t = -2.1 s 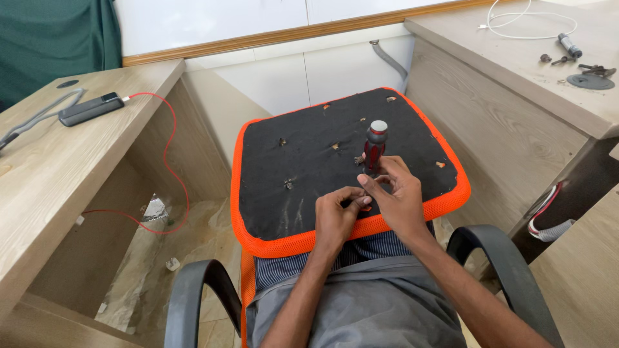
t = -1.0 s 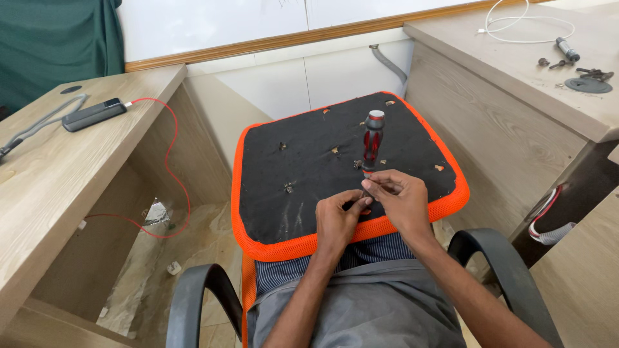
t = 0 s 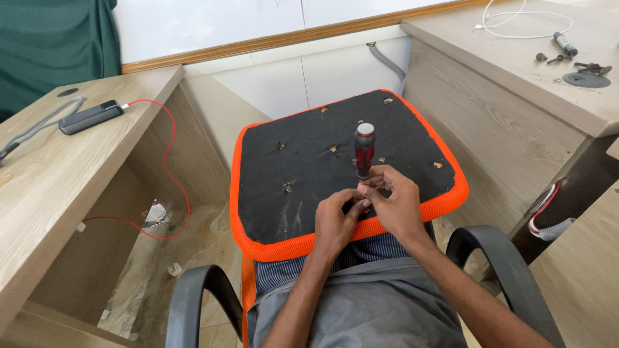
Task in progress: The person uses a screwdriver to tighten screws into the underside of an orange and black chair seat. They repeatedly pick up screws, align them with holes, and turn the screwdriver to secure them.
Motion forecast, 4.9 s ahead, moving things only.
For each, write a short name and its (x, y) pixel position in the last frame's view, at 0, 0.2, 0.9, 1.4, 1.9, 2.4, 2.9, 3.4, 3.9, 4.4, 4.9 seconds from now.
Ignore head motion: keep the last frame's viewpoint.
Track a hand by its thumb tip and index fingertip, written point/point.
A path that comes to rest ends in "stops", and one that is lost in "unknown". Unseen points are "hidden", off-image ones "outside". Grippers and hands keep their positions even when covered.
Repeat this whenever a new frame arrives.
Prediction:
red and black screwdriver: (364, 157) (369, 154) (382, 151) (399, 156) (394, 169) (397, 168) (433, 151) (425, 148) (385, 164) (385, 172) (378, 178)
orange and black chair seat: (339, 169) (339, 169) (339, 169) (339, 169) (322, 171) (335, 168) stops
left hand: (366, 201)/(365, 196) (364, 200)/(365, 192) (367, 209)/(364, 194) (372, 207)/(364, 197) (354, 206)/(353, 195) (371, 205)/(352, 205) (369, 203)/(363, 199) (357, 217)/(374, 204) (373, 201)/(352, 201) (370, 205)/(360, 203) (373, 204)/(354, 203)
right hand: (361, 186)/(363, 174) (366, 185)/(363, 176) (368, 183)/(368, 166) (372, 181)/(375, 156) (362, 189)/(368, 163) (368, 185)/(373, 180) (398, 165)/(405, 160) (402, 168)/(405, 157) (379, 180)/(380, 184) (376, 193)/(376, 189) (375, 195)/(376, 195)

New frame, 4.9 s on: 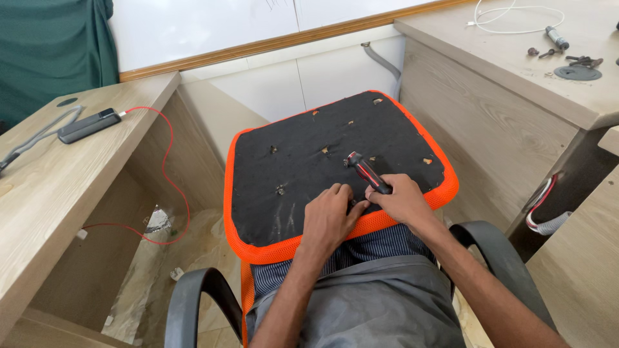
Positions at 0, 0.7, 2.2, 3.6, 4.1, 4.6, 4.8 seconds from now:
red and black screwdriver: (372, 178) (365, 186) (358, 187) (356, 187) (345, 195) (342, 200) (344, 204)
left hand: (367, 203)/(348, 203) (359, 204)/(353, 199) (350, 211)/(352, 199) unknown
right hand: (370, 195)/(370, 195) (367, 203)/(368, 198) (354, 203)/(356, 204) (352, 204)/(356, 207) (354, 204)/(357, 200) (354, 208)/(357, 204) (360, 213)/(353, 205)

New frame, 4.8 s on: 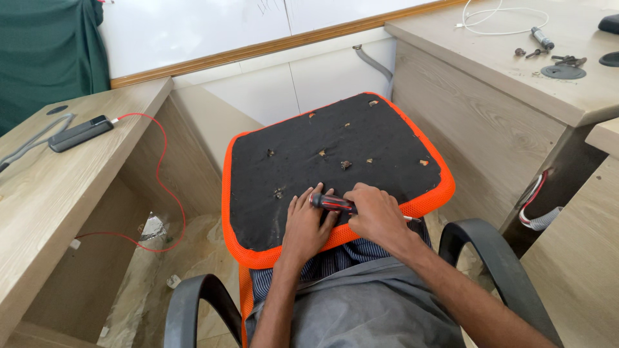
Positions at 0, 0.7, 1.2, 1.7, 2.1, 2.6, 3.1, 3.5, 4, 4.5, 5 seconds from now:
red and black screwdriver: (340, 205) (340, 202) (341, 205) (341, 205) (341, 204) (362, 181) (557, 82) (599, 71) (599, 67) (361, 173) (322, 200)
orange and black chair seat: (329, 172) (329, 172) (329, 173) (329, 173) (330, 173) (330, 172) (333, 174) (351, 173) (347, 173) (342, 176) (329, 175)
left hand: (336, 210)/(331, 190) (334, 210)/(329, 194) (334, 209)/(329, 190) (334, 210)/(330, 189) (334, 210)/(331, 189) (335, 209)/(329, 191) (338, 208)/(332, 190) (351, 208)/(347, 189) (347, 208)/(343, 191) (338, 206)/(325, 183) (305, 201)/(298, 183)
right hand: (357, 213)/(349, 205) (346, 209)/(354, 203) (358, 214)/(353, 206) (357, 210)/(353, 205) (355, 208)/(356, 204) (373, 189)/(366, 174) (545, 100)/(563, 94) (599, 97)/(607, 88) (578, 86)/(604, 85) (355, 185)/(371, 182) (326, 211)/(326, 194)

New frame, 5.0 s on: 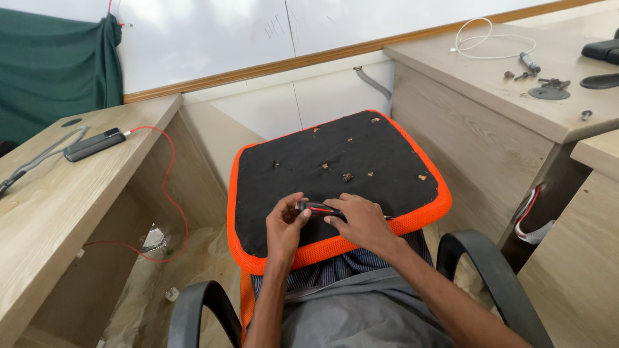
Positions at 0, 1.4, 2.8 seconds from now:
red and black screwdriver: (324, 210) (393, 152) (288, 175)
orange and black chair seat: (331, 186) (337, 185) (356, 181)
left hand: (308, 211)/(302, 194) (316, 212)/(301, 199) (297, 192)/(308, 206)
right hand: (329, 220)/(328, 204) (366, 184)/(365, 188) (447, 126)/(451, 118)

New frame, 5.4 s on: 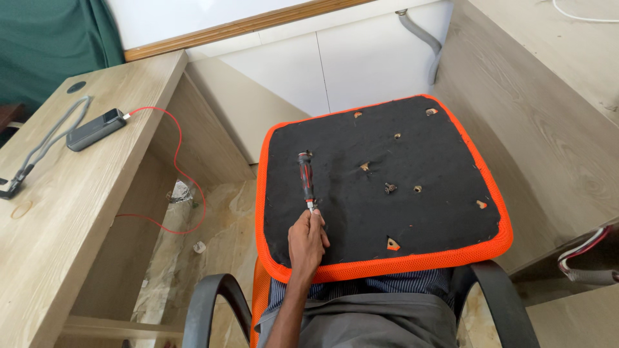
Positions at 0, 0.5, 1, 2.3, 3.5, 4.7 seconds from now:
red and black screwdriver: (308, 186) (306, 185) (306, 186) (313, 205) (233, 173) (385, 200)
orange and black chair seat: (375, 186) (375, 186) (371, 188) (371, 197) (358, 192) (361, 218)
bunch of dark screws: hidden hidden (611, 82) hidden (317, 320) (317, 320)
left hand: (315, 210)/(324, 226) (313, 209)/(322, 226) (312, 211)/(321, 228) (312, 225)/(318, 238) (241, 196)/(244, 200) (370, 231)/(364, 234)

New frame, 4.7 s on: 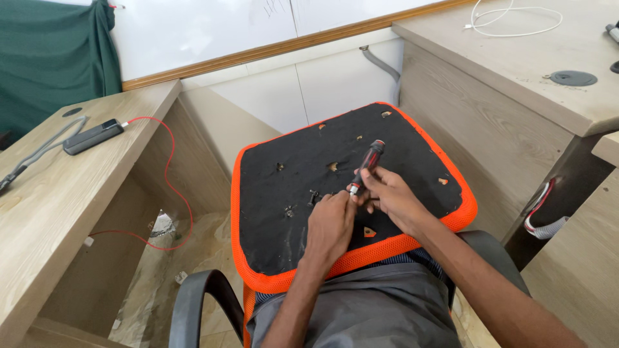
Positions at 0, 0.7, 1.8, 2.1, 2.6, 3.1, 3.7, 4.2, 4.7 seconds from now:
red and black screwdriver: (365, 171) (383, 165) (392, 165) (392, 165) (393, 162) (396, 150) (405, 154) stops
orange and black chair seat: (345, 189) (344, 189) (345, 189) (345, 189) (345, 189) (345, 189) (341, 189) (336, 177) (336, 180)
dark metal screw: hidden hidden hidden (296, 205) (283, 191) (316, 205) (358, 224) (353, 212) (350, 214)
left hand: (354, 197)/(350, 206) (320, 186)/(316, 176) (303, 199)/(303, 194) (307, 203)/(299, 206) (284, 189)/(280, 193) (368, 215)/(371, 203) (364, 227)/(364, 215) (353, 214)/(355, 204) (353, 213)/(352, 205)
right hand: (367, 168)/(357, 179) (383, 160)/(376, 170) (380, 166)/(384, 166) (380, 168)/(382, 169) (382, 165)/(392, 161) (383, 170)/(394, 155) (388, 174)/(402, 157) stops

